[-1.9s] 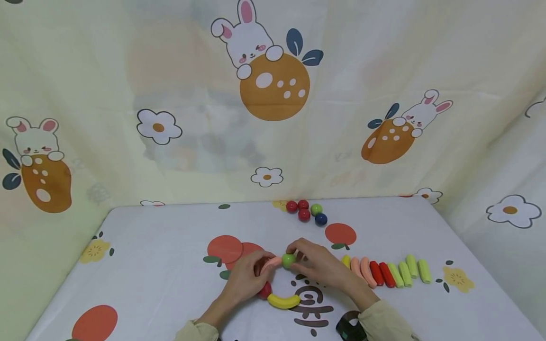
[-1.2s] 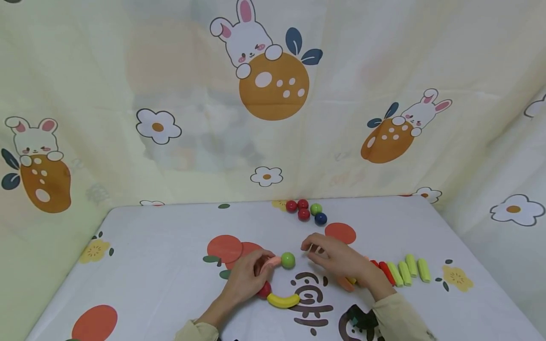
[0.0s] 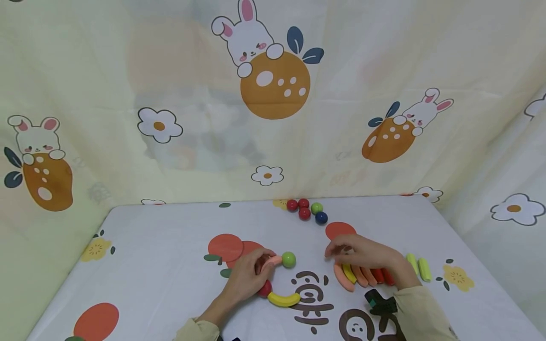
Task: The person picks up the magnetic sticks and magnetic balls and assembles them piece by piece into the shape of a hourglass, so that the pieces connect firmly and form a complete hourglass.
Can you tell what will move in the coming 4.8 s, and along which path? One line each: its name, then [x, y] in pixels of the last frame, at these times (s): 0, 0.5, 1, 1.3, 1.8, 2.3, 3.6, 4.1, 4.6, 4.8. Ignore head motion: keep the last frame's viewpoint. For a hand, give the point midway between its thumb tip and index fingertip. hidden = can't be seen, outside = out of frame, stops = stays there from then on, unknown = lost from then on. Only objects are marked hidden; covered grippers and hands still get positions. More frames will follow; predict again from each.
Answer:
pink curved magnetic stick: [341, 277] [341, 276] [326, 267] [327, 266] [321, 267] [315, 265] [309, 263] stops
right hand: [338, 255] [339, 263] [333, 256] [329, 259] [324, 264] [320, 263] [311, 260] [309, 259] stops

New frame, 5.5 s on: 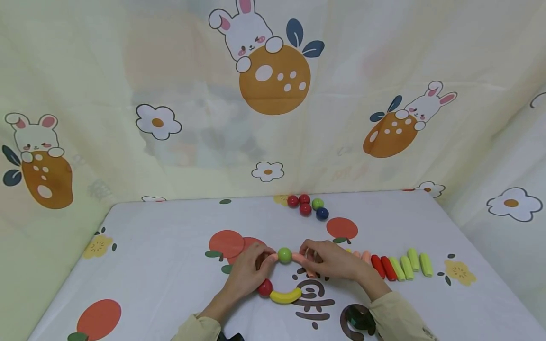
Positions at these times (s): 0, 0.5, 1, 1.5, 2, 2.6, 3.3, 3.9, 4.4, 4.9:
green magnetic ball: [284, 255] [282, 256] [280, 259] [278, 263] [278, 261] [279, 261] [280, 261] [275, 257] [266, 255] [265, 255]
red magnetic ball: [264, 287] [266, 292] [269, 297] [276, 305] [276, 305] [276, 305] [276, 305] [277, 301] [278, 298] [278, 297]
yellow curved magnetic stick: [286, 297] [288, 299] [291, 300] [299, 303] [299, 302] [299, 302] [299, 302] [298, 296] [296, 287] [296, 286]
pink curved magnetic stick: [269, 261] [269, 264] [266, 270] [266, 287] [266, 287] [266, 286] [265, 286] [265, 285] [262, 283] [261, 283]
pink curved magnetic stick: [305, 261] [304, 261] [301, 261] [298, 260] [298, 259] [298, 260] [297, 260] [292, 252] [282, 247] [280, 247]
blue magnetic ball: [322, 213] [322, 213] [322, 213] [322, 213] [322, 213] [322, 213] [321, 215] [316, 227] [309, 234] [308, 241]
left hand: [285, 254] [284, 253] [283, 254] [285, 255] [296, 255] [304, 256] [305, 255] [300, 250] [291, 244] [290, 244]
right hand: [307, 257] [307, 257] [316, 248] [324, 239] [336, 223] [332, 212] [329, 213] [323, 224] [316, 231] [315, 238]

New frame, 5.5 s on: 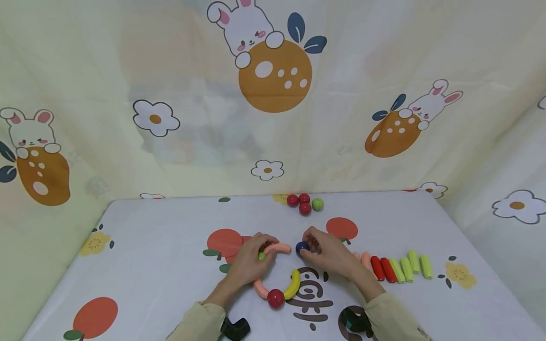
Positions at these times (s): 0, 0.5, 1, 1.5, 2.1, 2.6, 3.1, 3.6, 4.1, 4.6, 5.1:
red magnetic ball: [276, 298] [276, 299] [276, 298] [277, 297] [279, 296] [285, 290] [289, 287] [291, 283] stops
yellow curved magnetic stick: [293, 286] [294, 286] [294, 287] [293, 286] [294, 282] [297, 275] [300, 269] [301, 265] [300, 263] stops
blue magnetic ball: [302, 249] [297, 253] [296, 254] [294, 251] [292, 250] [292, 248] [292, 248] [291, 245] stops
right hand: [310, 246] [305, 249] [305, 250] [309, 274] [305, 275] [308, 269] [309, 264] [311, 258] [345, 238] [388, 230] [442, 237]

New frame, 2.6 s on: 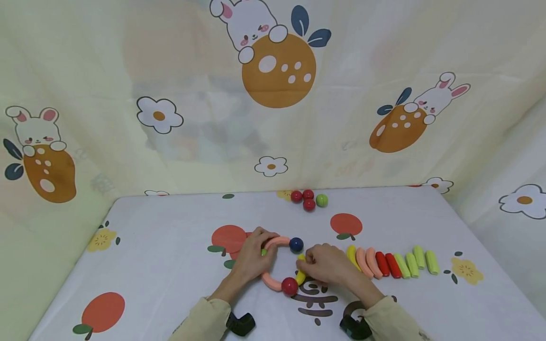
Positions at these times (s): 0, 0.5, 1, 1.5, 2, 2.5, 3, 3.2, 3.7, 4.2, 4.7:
red magnetic ball: [289, 286] [293, 283] [295, 279] [295, 278] [291, 277] [291, 277] [292, 278] [292, 277] stops
yellow curved magnetic stick: [301, 271] [304, 266] [305, 262] [305, 259] [301, 259] [301, 259] [301, 260] [301, 259] [301, 260] [301, 257] [301, 255]
lime straight magnetic stick: [432, 261] [432, 261] [432, 261] [432, 261] [432, 261] [432, 261] [432, 261] [431, 261] [431, 257] [422, 242] [406, 230]
right hand: [312, 265] [313, 260] [315, 254] [349, 234] [393, 226] [448, 233] [438, 243] [433, 250] [431, 248] [423, 233] [408, 221]

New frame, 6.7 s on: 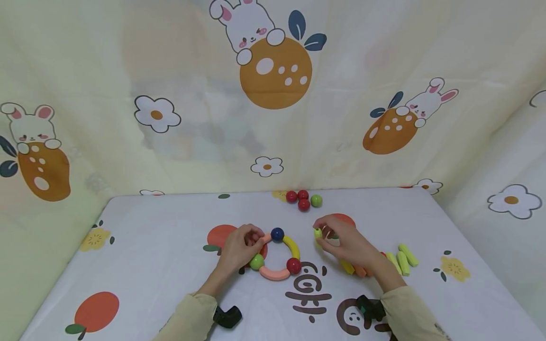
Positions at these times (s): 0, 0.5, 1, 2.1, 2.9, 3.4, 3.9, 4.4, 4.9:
green magnetic ball: [257, 261] [257, 261] [256, 261] [257, 261] [255, 269] [255, 272] [255, 271] [256, 275] [269, 282]
red magnetic ball: [293, 266] [294, 266] [293, 265] [294, 266] [293, 265] [293, 264] [292, 264] [289, 257] [282, 247]
yellow curved magnetic stick: [293, 246] [292, 246] [292, 245] [289, 242] [285, 242] [284, 243] [284, 243] [279, 242] [266, 242]
pink curved magnetic stick: [273, 275] [273, 274] [274, 274] [274, 274] [276, 277] [276, 279] [277, 279] [278, 276] [285, 268]
pink curved magnetic stick: [264, 241] [263, 240] [263, 240] [263, 240] [256, 243] [254, 249] [251, 255] [249, 262] [249, 273]
lime straight magnetic stick: [318, 237] [313, 239] [304, 244] [294, 253] [293, 252] [292, 250] [291, 250] [287, 245] [279, 237]
left hand: [274, 236] [274, 236] [274, 236] [275, 235] [272, 237] [288, 234] [296, 243] [287, 239] [273, 241]
right hand: [324, 233] [318, 236] [311, 241] [302, 248] [330, 228] [376, 222] [405, 239] [403, 242] [404, 238]

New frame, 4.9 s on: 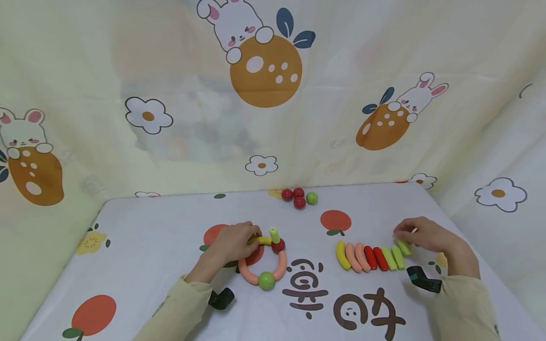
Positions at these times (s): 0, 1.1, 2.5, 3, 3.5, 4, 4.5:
green magnetic ball: [266, 280] [291, 275] [298, 270] [298, 271] [298, 270] [295, 253] [294, 252]
red magnetic ball: [278, 245] [272, 244] [272, 244] [272, 244] [272, 245] [261, 247] [260, 247]
yellow curved magnetic stick: [262, 241] [256, 252] [257, 258] [257, 259] [257, 259] [257, 266] [258, 268]
pink curved magnetic stick: [282, 266] [288, 255] [289, 251] [288, 250] [289, 250] [278, 242] [278, 241]
pink curved magnetic stick: [246, 272] [273, 287] [281, 287] [281, 286] [281, 286] [292, 274] [293, 273]
blue magnetic ball: hidden [253, 276] [259, 278] [259, 278] [260, 278] [271, 281] [272, 280]
lime straight magnetic stick: [275, 235] [268, 236] [269, 237] [269, 236] [269, 237] [258, 239] [259, 239]
lime straight magnetic stick: [403, 246] [355, 232] [301, 254] [297, 258] [298, 257] [294, 241] [294, 240]
right hand: [399, 233] [360, 224] [308, 249] [304, 254] [308, 250] [355, 227] [396, 234]

